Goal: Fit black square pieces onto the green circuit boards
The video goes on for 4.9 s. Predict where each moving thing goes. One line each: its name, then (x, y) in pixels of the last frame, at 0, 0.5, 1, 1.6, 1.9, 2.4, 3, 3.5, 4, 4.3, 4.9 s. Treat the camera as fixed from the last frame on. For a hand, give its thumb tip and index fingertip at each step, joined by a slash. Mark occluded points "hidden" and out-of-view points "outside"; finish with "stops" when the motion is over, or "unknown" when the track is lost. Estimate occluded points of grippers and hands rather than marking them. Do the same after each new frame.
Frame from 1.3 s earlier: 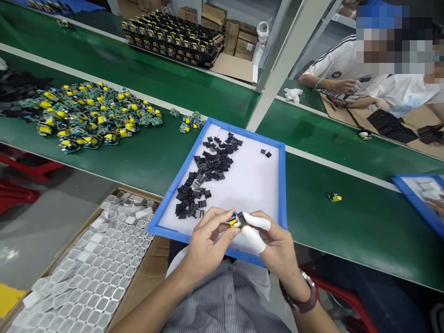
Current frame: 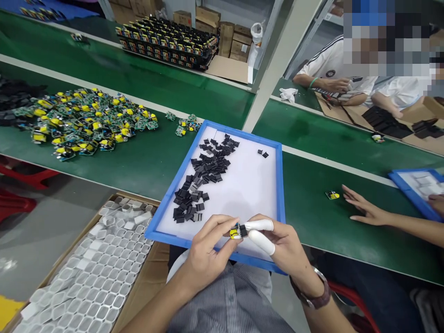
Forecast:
green circuit board with yellow block: (236, 231) (229, 233) (226, 233) (233, 238) (238, 240) (235, 236) (227, 236) (272, 198) (301, 194) (321, 190) (321, 190)
black square piece: (243, 230) (252, 228) (242, 231) (243, 233) (244, 234) (238, 231) (230, 233) hidden hidden hidden hidden
small bunch of green circuit boards: (187, 125) (187, 125) (187, 125) (187, 125) (187, 125) (187, 125) (187, 125) (187, 125) (187, 125) (181, 122) (165, 146)
left hand: (235, 238)/(243, 221) (231, 239)/(239, 223) (232, 239)/(238, 225) (236, 242)/(248, 226) (237, 244)/(244, 225) (232, 238)/(240, 225) (230, 236)/(232, 221) (228, 217)/(228, 190) (175, 137)/(172, 127) (180, 131)/(176, 119) (169, 146)/(173, 145)
right hand: (247, 238)/(244, 233) (254, 228)/(253, 230) (243, 231)/(243, 232) (245, 234)/(244, 234) (245, 238)/(244, 234) (240, 245)/(238, 231) (237, 249)/(235, 234) (283, 208)/(282, 201) unknown

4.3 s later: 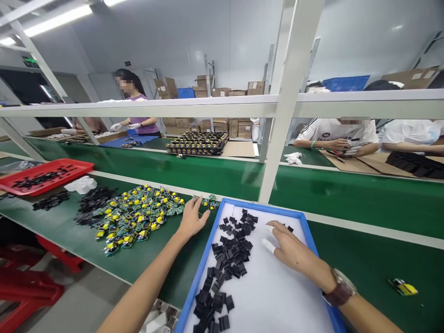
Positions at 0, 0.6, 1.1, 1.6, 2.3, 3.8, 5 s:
green circuit board with yellow block: hidden hidden (179, 244) (215, 306) outside outside outside
black square piece: hidden hidden (267, 261) (276, 272) outside outside outside
small bunch of green circuit boards: (210, 203) (197, 227) stops
left hand: (209, 209)/(206, 199) (200, 227)/(203, 225) (190, 241)/(189, 238) (211, 309)/(214, 287) outside outside outside
right hand: (266, 241)/(266, 239) (268, 229)/(255, 225) (281, 263)/(275, 273) (296, 285)/(279, 283) outside outside outside

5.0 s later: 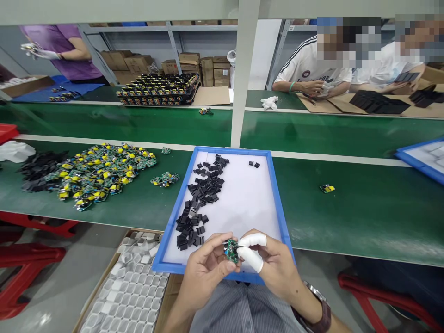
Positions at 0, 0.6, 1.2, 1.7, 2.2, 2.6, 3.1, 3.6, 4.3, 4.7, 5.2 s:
green circuit board with yellow block: (231, 251) (244, 263) (235, 258) (238, 255) (237, 254) (237, 251) (237, 252) (237, 255) (238, 253) (235, 248) (238, 252)
black square piece: (238, 249) (248, 248) (241, 255) (243, 253) (242, 250) hidden hidden hidden (243, 250) (239, 240) (242, 247)
left hand: (234, 263)/(233, 236) (246, 270)/(248, 246) (235, 265)/(236, 248) (237, 261)/(241, 246) (234, 260)/(240, 247) (235, 260)/(238, 243) (239, 261)/(239, 242) (241, 263)/(242, 243) (238, 260)/(242, 241) (234, 254)/(236, 235) (234, 259)/(238, 243)
right hand: (241, 251)/(239, 250) (250, 251)/(247, 248) (239, 268)/(246, 260) (242, 264)/(244, 261) (246, 257)/(242, 260) (244, 254)/(237, 251) (256, 258)/(244, 265) (260, 262)/(244, 266) (242, 253)/(243, 255) (245, 254)/(239, 240) (242, 265)/(236, 249)

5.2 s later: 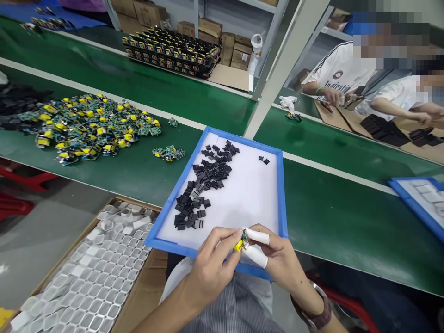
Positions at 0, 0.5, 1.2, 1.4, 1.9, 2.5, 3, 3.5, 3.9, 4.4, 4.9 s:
left hand: (234, 247)/(245, 233) (234, 246)/(245, 235) (237, 245)/(249, 233) (236, 245)/(247, 233) (235, 248)/(244, 235) (233, 249)/(234, 239) (233, 249)/(235, 241) (232, 251)/(241, 241) (234, 251)/(241, 241) (234, 250)/(242, 238) (237, 249)/(244, 236)
right hand: (244, 255)/(240, 238) (249, 250)/(246, 237) (242, 254)/(241, 243) (243, 253)/(244, 239) (251, 252)/(248, 245) (243, 247)/(245, 246) (242, 246)/(244, 247) (247, 249)/(243, 251) (246, 250)/(241, 245) (247, 248)/(238, 243) (252, 251)/(243, 253)

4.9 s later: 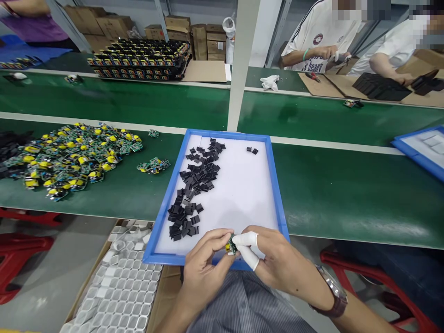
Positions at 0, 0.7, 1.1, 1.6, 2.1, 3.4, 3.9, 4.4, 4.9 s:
green circuit board with yellow block: (231, 246) (231, 244) (232, 245) (232, 244) (242, 251) (250, 272) (243, 261) (236, 254) (239, 258)
left hand: (233, 251)/(235, 238) (233, 250)/(234, 236) (234, 252)/(235, 238) (234, 252)/(235, 239) (242, 257)/(247, 236) (245, 276)/(253, 266) (242, 270)/(243, 251) (236, 260)/(239, 248) (235, 262)/(239, 252)
right hand: (247, 251)/(237, 255) (245, 248)/(228, 244) (240, 243)/(235, 241) (242, 249)/(233, 253) (248, 248)/(245, 237) (258, 266)/(255, 260) (251, 257)/(247, 239) (246, 269)/(240, 247) (243, 275)/(239, 251)

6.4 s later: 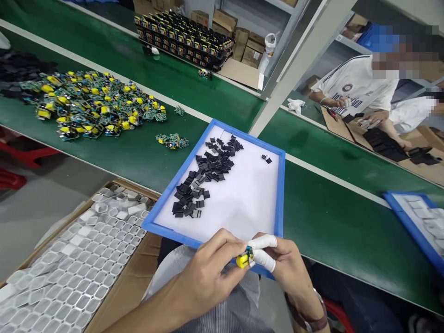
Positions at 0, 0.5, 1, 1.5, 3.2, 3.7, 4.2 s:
green circuit board with yellow block: (246, 258) (240, 248) (233, 249) (225, 245) (325, 202) stops
left hand: (241, 260)/(254, 252) (236, 250)/(247, 243) (232, 248)/(243, 240) (230, 245)/(240, 238) (170, 146)/(169, 143) unknown
right hand: (249, 259)/(248, 246) (245, 263)/(252, 235) (243, 258)/(247, 238) (243, 251)/(246, 236) (241, 181)/(236, 176) (228, 171)/(225, 172) (242, 176)/(234, 176)

